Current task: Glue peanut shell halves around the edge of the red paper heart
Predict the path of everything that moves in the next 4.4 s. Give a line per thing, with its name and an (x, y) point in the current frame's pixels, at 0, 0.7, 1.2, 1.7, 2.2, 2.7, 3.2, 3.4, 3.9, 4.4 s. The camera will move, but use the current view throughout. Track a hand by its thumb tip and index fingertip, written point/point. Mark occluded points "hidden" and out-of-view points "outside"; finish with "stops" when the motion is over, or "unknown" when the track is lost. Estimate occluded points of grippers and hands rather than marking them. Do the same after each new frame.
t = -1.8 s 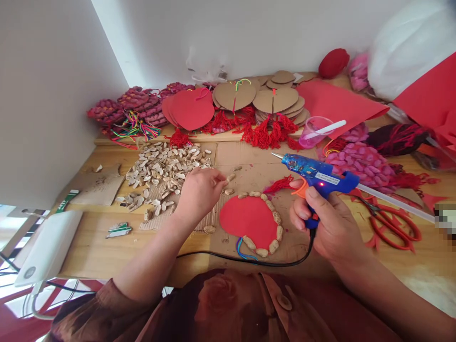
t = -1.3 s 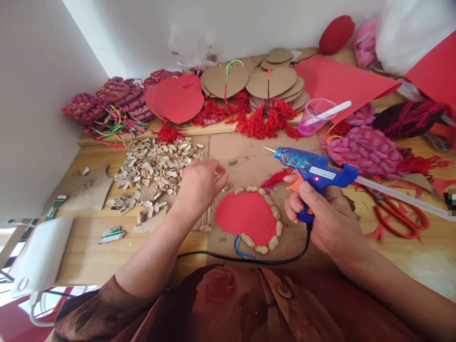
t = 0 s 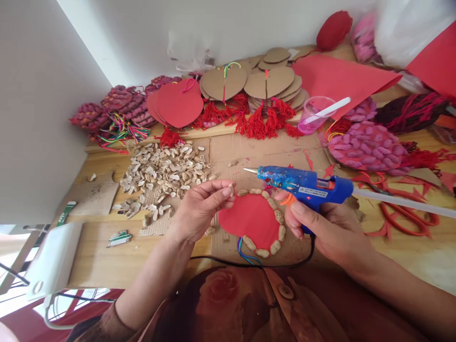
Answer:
blue hot glue gun: (305, 187) (308, 176) (310, 176) (304, 178) (303, 177) (305, 177) (303, 179) (318, 173) (344, 160) (310, 178)
peanut shell half: (232, 190) (269, 200) (274, 205) (275, 207) (274, 212) (269, 213) (267, 217) (265, 216) (257, 204) (268, 201)
left hand: (234, 190)/(232, 187) (276, 200)/(267, 207) (286, 208)/(278, 203) (287, 215)/(280, 208) (284, 210)/(275, 208) (277, 211)/(273, 215) (275, 216)/(272, 211) (272, 218)/(273, 206) (255, 210)/(265, 198) (267, 208)/(277, 195)
right hand: (291, 202)/(292, 223) (279, 207)/(282, 194) (279, 207)/(283, 192) (279, 211)/(281, 195) (282, 214)/(291, 212) (282, 210)/(297, 216) (281, 211)/(291, 219) (287, 202)/(295, 203) (299, 177)/(307, 173) (278, 203)/(282, 203)

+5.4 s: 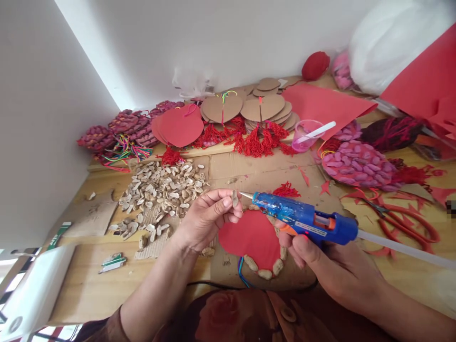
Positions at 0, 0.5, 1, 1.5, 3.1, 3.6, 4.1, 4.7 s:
right hand: (291, 242)/(288, 251) (288, 237)/(282, 244) (289, 239)/(285, 245) (288, 237)/(287, 248) (288, 237)/(286, 242) (285, 238)/(284, 245) (291, 234)/(292, 246) (287, 243)/(287, 253)

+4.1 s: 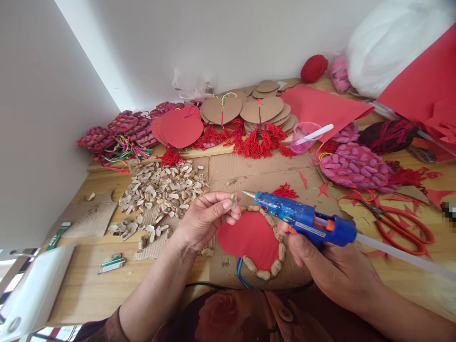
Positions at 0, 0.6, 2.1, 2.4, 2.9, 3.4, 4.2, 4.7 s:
blue hot glue gun: (303, 219) (297, 226) (297, 227) (296, 227) (298, 226) (289, 221) (286, 205) (283, 205)
peanut shell half: (234, 201) (229, 197) (229, 200) (228, 199) (228, 200) (220, 197) (229, 213) (230, 213)
left hand: (235, 202)/(236, 202) (229, 198)/(230, 199) (229, 203)/(229, 200) (228, 201)/(229, 201) (228, 202)/(229, 201) (219, 200)/(222, 201) (229, 214)/(229, 215) (226, 211)/(226, 213)
right hand: (289, 235)/(290, 246) (285, 243)/(285, 254) (283, 245)/(287, 258) (283, 246)/(287, 258) (283, 246)/(289, 259) (280, 239)/(284, 251) (273, 216)/(267, 218) (271, 218)/(264, 222)

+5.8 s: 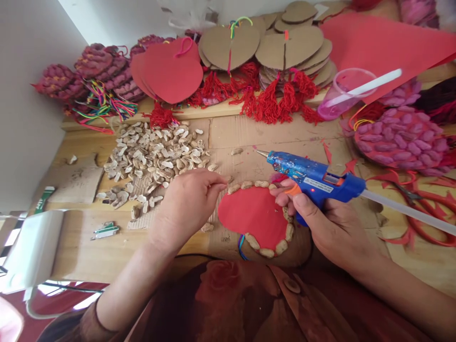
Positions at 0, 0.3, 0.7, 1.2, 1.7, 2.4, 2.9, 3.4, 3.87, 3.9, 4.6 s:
blue hot glue gun: (313, 179) (308, 179) (315, 182) (306, 186) (293, 191) (293, 190) (293, 190) stops
left hand: (219, 182)/(224, 185) (227, 186)/(231, 187) (229, 187)/(232, 187) (231, 190)/(230, 186) (227, 200)/(231, 189) (226, 201)/(231, 193) (228, 194)/(231, 192) (225, 185)/(230, 194) (227, 189)/(233, 188) (228, 189)/(234, 188) (229, 188)/(237, 189)
right hand: (292, 192)/(282, 201) (288, 193)/(278, 194) (290, 197)/(279, 201) (283, 205)/(270, 200) (275, 210)/(267, 200) stops

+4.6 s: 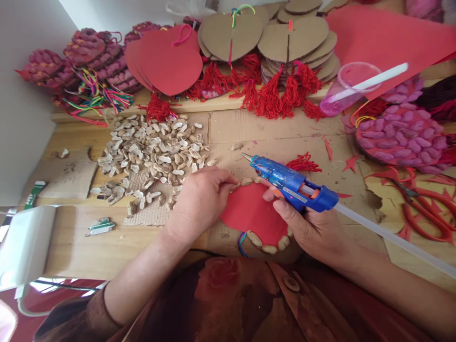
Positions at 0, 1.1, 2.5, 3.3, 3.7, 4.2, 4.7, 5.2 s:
blue hot glue gun: (291, 184) (293, 182) (337, 167) (334, 168) (346, 161) (321, 167) (308, 171) (308, 171)
left hand: (229, 183)/(237, 184) (232, 184)/(236, 184) (243, 233)/(240, 233) (266, 188)/(262, 187) (236, 213)/(227, 215) (238, 229)/(232, 231) (229, 228)/(229, 215) (228, 240)/(230, 241)
right hand: (274, 203)/(270, 195) (275, 201)/(266, 195) (316, 186)/(297, 190) (316, 181)/(300, 187) (328, 175)/(303, 180) (309, 181)/(290, 185) (302, 188)/(283, 194) (301, 186)/(285, 192)

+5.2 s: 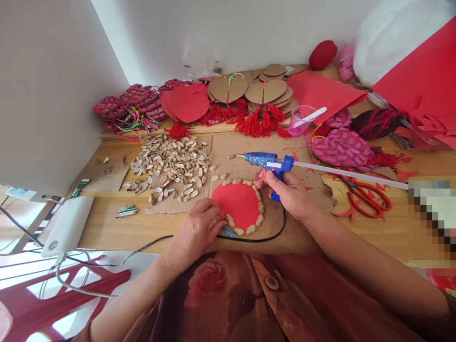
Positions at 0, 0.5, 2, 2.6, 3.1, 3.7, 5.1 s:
peanut shell half: (227, 181) (227, 181) (227, 181) (222, 193) stops
left hand: (222, 219)/(224, 219) (223, 226)/(222, 231) (210, 228)/(212, 233) (238, 176)/(228, 196) (240, 185)/(232, 193) (231, 171)/(224, 189) (236, 184)/(235, 188)
right hand: (264, 171)/(260, 180) (263, 173)/(259, 184) (252, 195)/(259, 187) (253, 195)/(260, 188) (251, 195)/(259, 189) stops

